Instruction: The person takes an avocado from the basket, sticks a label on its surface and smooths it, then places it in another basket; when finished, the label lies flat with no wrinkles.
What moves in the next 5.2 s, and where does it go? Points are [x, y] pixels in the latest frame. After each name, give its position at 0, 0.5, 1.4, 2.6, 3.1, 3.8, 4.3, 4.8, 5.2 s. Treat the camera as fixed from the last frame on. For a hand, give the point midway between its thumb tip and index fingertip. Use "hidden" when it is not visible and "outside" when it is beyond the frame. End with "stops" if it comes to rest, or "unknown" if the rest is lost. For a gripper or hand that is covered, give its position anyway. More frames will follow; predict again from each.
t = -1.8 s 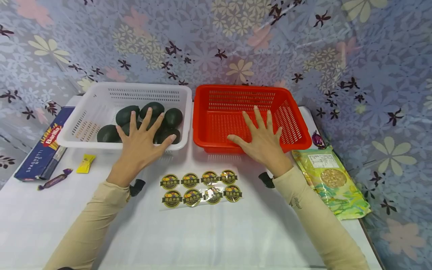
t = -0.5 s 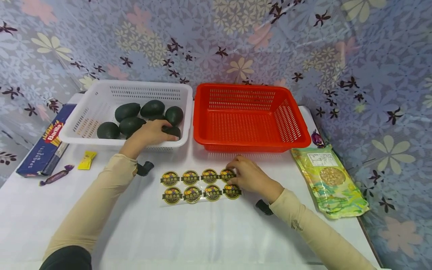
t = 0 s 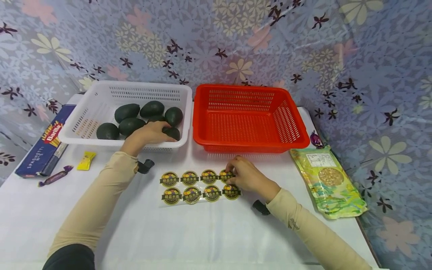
dark green avocado: [169, 134] [169, 135] [169, 132] [211, 185] [219, 201] [220, 206] [214, 190] [202, 145] [207, 147]
round gold and black label: [227, 176] [226, 176] [230, 177] [231, 177] [229, 176] [232, 168] [231, 166] [233, 151] [223, 147]
left hand: [179, 133] [179, 134] [179, 130] [219, 187] [223, 203] [222, 207] [222, 193] [214, 146] [221, 150]
right hand: [231, 177] [231, 176] [234, 179] [234, 177] [235, 177] [237, 169] [235, 165] [238, 145] [228, 142]

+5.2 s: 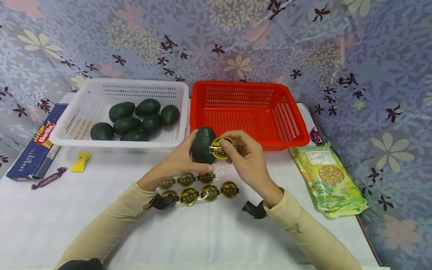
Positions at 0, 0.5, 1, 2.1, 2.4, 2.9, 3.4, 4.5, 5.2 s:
dark green avocado: [204, 147] [207, 147] [208, 146] [205, 147] [197, 135] [217, 128] [244, 120] [233, 130] [225, 135]
round gold and black label: [221, 148] [215, 147] [216, 149] [209, 151] [200, 134] [220, 124] [239, 114] [229, 128] hidden
left hand: [218, 150] [222, 151] [222, 150] [216, 138] [203, 125] [204, 123] [151, 119] [147, 135] [146, 127]
right hand: [226, 142] [220, 140] [221, 142] [222, 137] [218, 137] [222, 130] [248, 121] [246, 126] [243, 122]

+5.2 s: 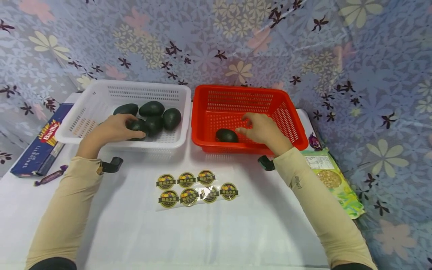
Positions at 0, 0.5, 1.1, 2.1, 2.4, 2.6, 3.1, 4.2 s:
dark green avocado: [136, 129] [134, 126] [126, 129] [150, 134] [183, 166] [194, 176] [201, 188] [202, 187]
left hand: [148, 128] [145, 119] [140, 128] [165, 136] [194, 170] [205, 181] [213, 191] [214, 191]
right hand: [244, 125] [228, 144] [230, 186] [231, 191] [232, 192] [232, 192] [232, 193] [236, 189]

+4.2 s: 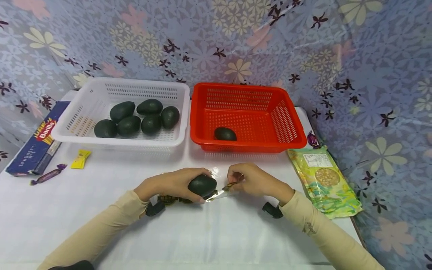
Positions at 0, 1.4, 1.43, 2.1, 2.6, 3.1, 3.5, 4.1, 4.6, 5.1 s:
dark green avocado: [202, 186] [204, 156] [203, 156] [205, 158] [204, 160] [205, 162] [205, 162] [206, 160] [201, 137] [208, 131]
round gold and black label: [230, 185] [213, 160] [213, 161] [210, 164] [206, 164] [208, 167] [206, 166] [207, 162] [203, 142] [212, 136]
left hand: [214, 190] [218, 158] [218, 158] [220, 159] [219, 157] [217, 152] [213, 148] [213, 144] [202, 120] [209, 120]
right hand: [236, 188] [219, 153] [219, 153] [215, 156] [213, 153] [214, 151] [216, 148] [217, 149] [216, 143] [213, 137]

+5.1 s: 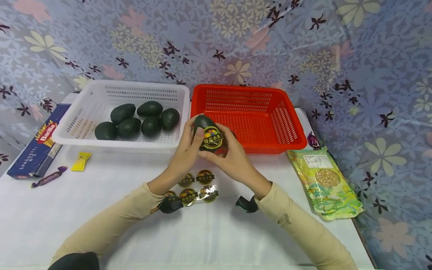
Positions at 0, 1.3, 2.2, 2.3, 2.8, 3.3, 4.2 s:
dark green avocado: [207, 133] [256, 93] [248, 121] [247, 124] [240, 129] stops
dark green avocado: [151, 126] [151, 126] [151, 127] [151, 128] [149, 127] [159, 118] [182, 174]
round gold and black label: [211, 138] [254, 92] [245, 120] [243, 123] [239, 134] stops
left hand: [208, 121] [156, 73] [167, 119] [167, 122] [166, 124] [174, 116] [195, 175]
right hand: [212, 139] [259, 95] [253, 121] [252, 123] [249, 124] [239, 119] [217, 190]

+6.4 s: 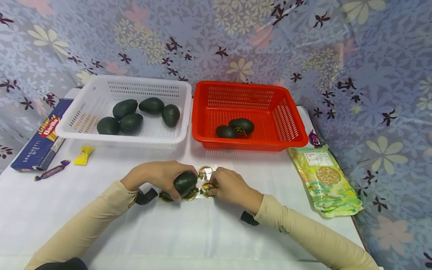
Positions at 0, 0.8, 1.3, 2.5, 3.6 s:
dark green avocado: [184, 184] [184, 184] [184, 184] [186, 181] [205, 163]
round gold and black label: [209, 190] [209, 190] [210, 190] [216, 188] [212, 168]
left hand: [193, 190] [193, 191] [194, 191] [198, 186] [218, 163]
right hand: [215, 190] [215, 190] [216, 188] [223, 185] [218, 162]

